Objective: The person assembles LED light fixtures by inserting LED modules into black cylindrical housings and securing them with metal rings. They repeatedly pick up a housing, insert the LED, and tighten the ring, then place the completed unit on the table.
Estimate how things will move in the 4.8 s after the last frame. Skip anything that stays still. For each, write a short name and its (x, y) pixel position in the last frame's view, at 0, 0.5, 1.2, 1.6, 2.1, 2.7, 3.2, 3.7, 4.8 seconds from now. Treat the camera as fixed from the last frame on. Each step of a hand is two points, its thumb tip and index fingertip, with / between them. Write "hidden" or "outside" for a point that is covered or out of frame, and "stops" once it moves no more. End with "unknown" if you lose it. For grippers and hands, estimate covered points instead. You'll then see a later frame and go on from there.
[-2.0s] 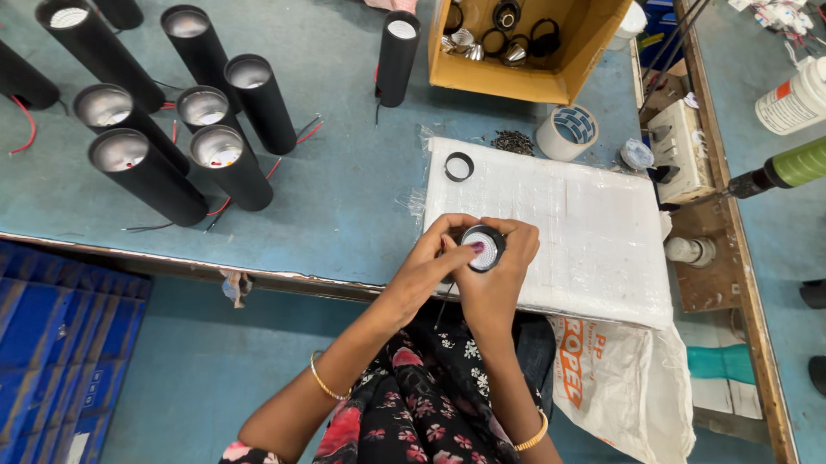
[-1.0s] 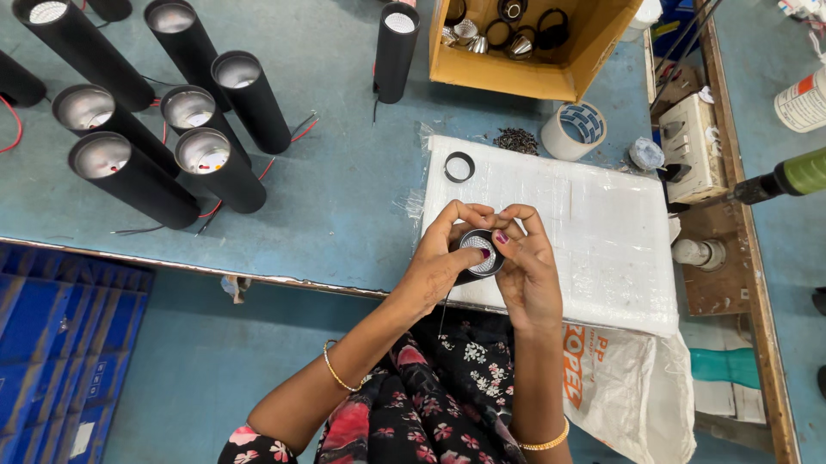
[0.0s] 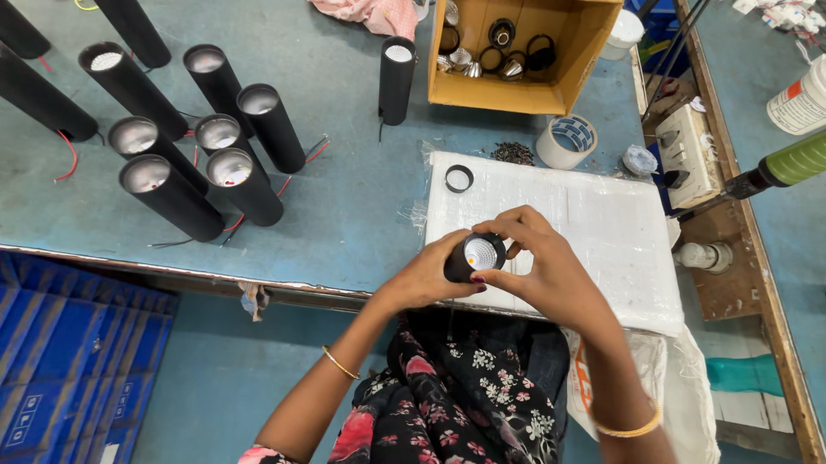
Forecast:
black cylindrical housing: (471, 260) (472, 262) (482, 263) (484, 263) (486, 266) (489, 267) (487, 269) (490, 285) (482, 310)
black retaining ring: (484, 253) (483, 253) (493, 253) (494, 253) (497, 254) (499, 254) (496, 258) (492, 276) (492, 303)
left hand: (481, 294)/(482, 242) (483, 290)/(490, 244) (490, 291)/(490, 248) (491, 291)/(491, 246) (494, 293)/(493, 252) (496, 293)/(496, 251) (493, 299)/(496, 251) (486, 316)/(503, 263) (475, 343)/(502, 300)
right hand: (476, 278)/(476, 226) (486, 281)/(473, 233) (497, 280)/(484, 234) (497, 280)/(486, 230) (502, 282)/(490, 232) (503, 277)/(493, 232) (500, 282)/(489, 239) (504, 308)/(477, 258) (501, 340)/(488, 279)

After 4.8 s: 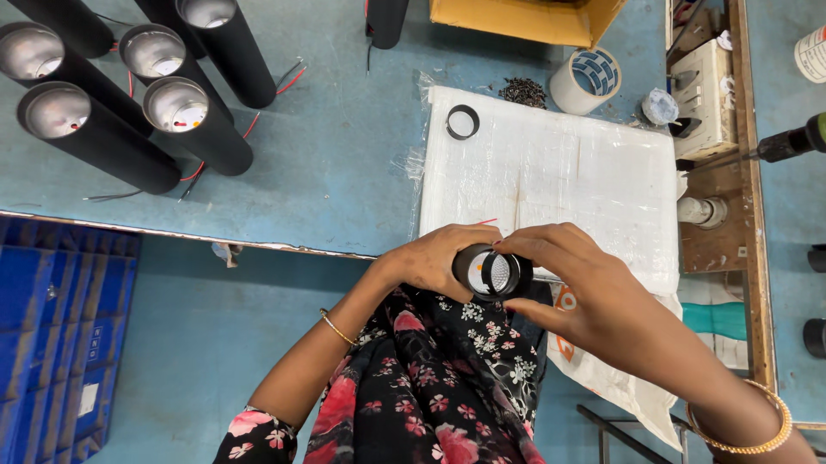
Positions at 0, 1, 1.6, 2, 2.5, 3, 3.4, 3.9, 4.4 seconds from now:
black cylindrical housing: (479, 269) (480, 267) (481, 266) (484, 267) (482, 266) (474, 240) (478, 216) (469, 207) (476, 201)
black retaining ring: (499, 273) (498, 273) (498, 269) (499, 269) (498, 270) (498, 249) (499, 220) (492, 201) (487, 186)
left hand: (470, 303)/(501, 259) (471, 299)/(495, 260) (475, 299)/(497, 259) (477, 297)/(501, 259) (474, 296)/(501, 258) (479, 271)/(496, 222) (492, 248)/(494, 203) (489, 234)/(487, 198) (490, 233)/(487, 199)
right hand: (507, 313)/(497, 247) (498, 313)/(485, 249) (505, 307)/(487, 244) (508, 304)/(491, 246) (497, 301)/(480, 245) (501, 281)/(491, 232) (501, 246)/(493, 195) (432, 145)/(446, 117) (469, 123)/(446, 105)

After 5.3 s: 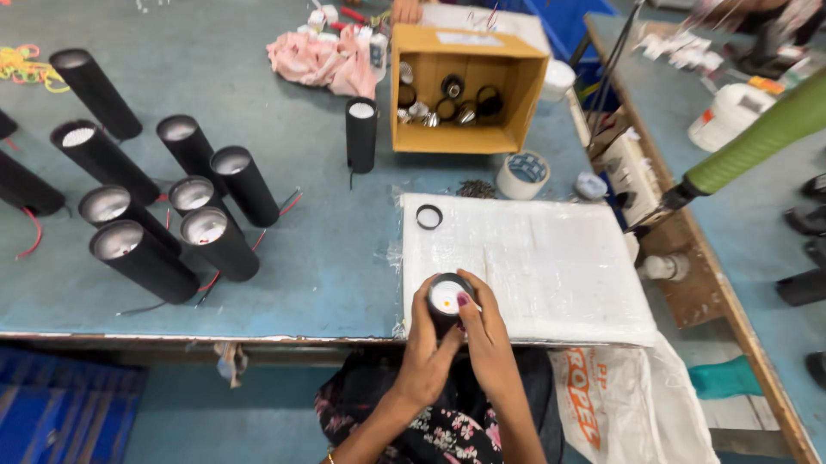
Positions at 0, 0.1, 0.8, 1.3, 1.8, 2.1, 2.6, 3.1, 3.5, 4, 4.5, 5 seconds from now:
black cylindrical housing: (448, 304) (459, 302) (461, 278) (460, 275) (458, 279) (448, 281) (455, 280) (446, 279) (456, 271) (372, 192) (311, 131) (315, 141)
black retaining ring: (449, 295) (460, 295) (460, 276) (460, 273) (457, 277) (449, 281) (455, 279) (446, 278) (457, 268) (369, 180) (306, 107) (305, 111)
left hand: (460, 322)/(439, 276) (456, 320)/(446, 279) (446, 279)/(440, 257) (444, 272)/(438, 253) (442, 271)/(440, 262) (433, 285)/(432, 267) (440, 284)/(436, 261) (434, 271)/(433, 267) (443, 260)/(446, 250) (396, 214)/(366, 190) (328, 133)/(294, 115) (251, 244)/(223, 229)
right hand: (468, 297)/(464, 274) (473, 303)/(469, 288) (476, 273)/(471, 266) (475, 268)/(467, 274) (472, 281)/(467, 266) (464, 280)/(459, 266) (468, 283)/(465, 270) (463, 273)/(460, 263) (476, 266)/(472, 262) (491, 253)/(474, 262) (485, 257)/(472, 265) (485, 260)/(474, 265)

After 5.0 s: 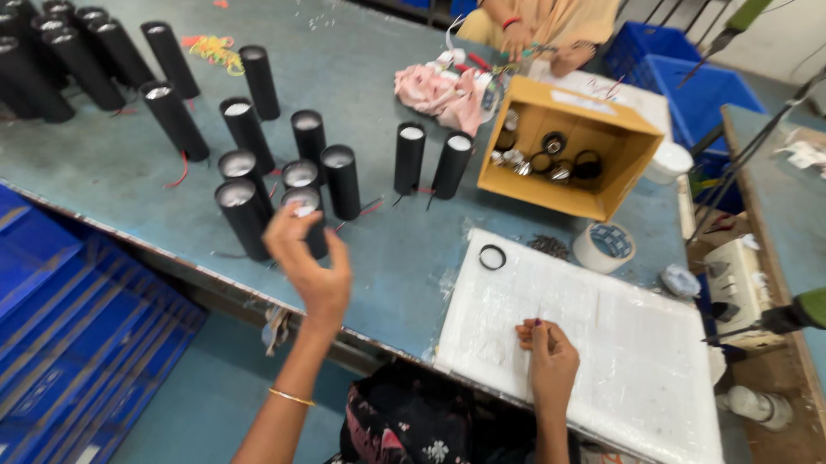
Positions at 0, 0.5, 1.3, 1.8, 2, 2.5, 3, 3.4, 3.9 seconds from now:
black cylindrical housing: (307, 223) (314, 235) (480, 344) (492, 361) (494, 365) (497, 362) (502, 368) stops
left hand: (330, 233)/(313, 213) (341, 249)/(306, 233) (488, 359)/(491, 322) (484, 368)/(498, 331) (488, 371)/(499, 333) (487, 371)/(501, 331) (496, 371)/(505, 335) stops
right hand: (539, 323)/(525, 323) (534, 328)/(523, 327) (519, 344)/(515, 332) (524, 344)/(519, 337) (525, 348)/(519, 340) (533, 356)/(528, 342) (510, 401)/(533, 372) (482, 401)/(510, 372) (478, 405)/(512, 367)

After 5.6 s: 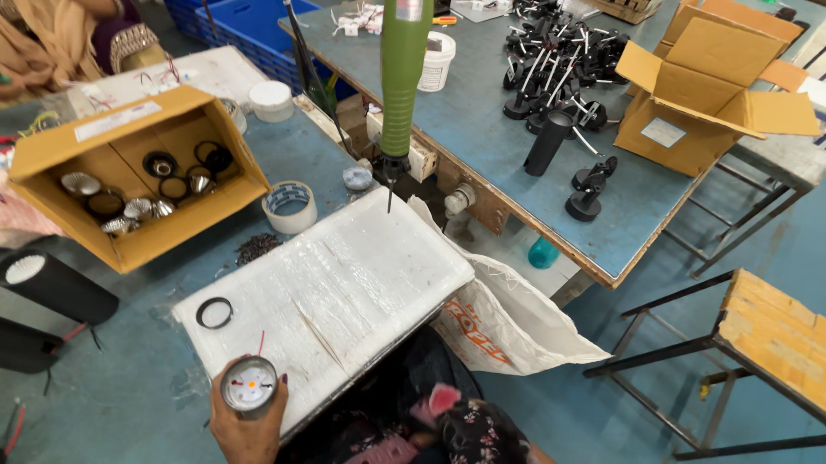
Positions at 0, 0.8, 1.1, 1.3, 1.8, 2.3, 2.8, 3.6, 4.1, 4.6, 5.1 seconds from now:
black cylindrical housing: (249, 388) (307, 355) (320, 351) (321, 350) (317, 354) (328, 368) (334, 372) stops
silver reflector cup: (200, 183) (200, 183) (200, 183) (214, 181) (279, 261) (356, 327) (317, 350) (290, 370) stops
left hand: (285, 379)/(244, 363) (333, 365)/(298, 334) (340, 365)/(306, 330) (339, 366)/(309, 329) (338, 371)/(310, 331) (338, 389)/(314, 343) (351, 394)/(325, 347) (355, 392)/(329, 343) stops

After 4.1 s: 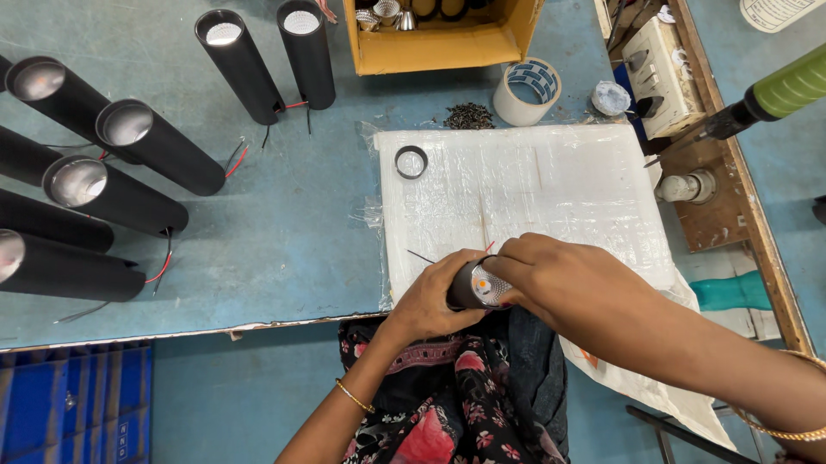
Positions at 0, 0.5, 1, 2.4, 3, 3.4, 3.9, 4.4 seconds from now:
right hand: (510, 306)/(484, 263) (511, 304)/(484, 264) (503, 306)/(483, 268) (536, 307)/(495, 270) (502, 304)/(499, 266) (503, 288)/(497, 264) (511, 303)/(488, 267) (512, 284)/(498, 259)

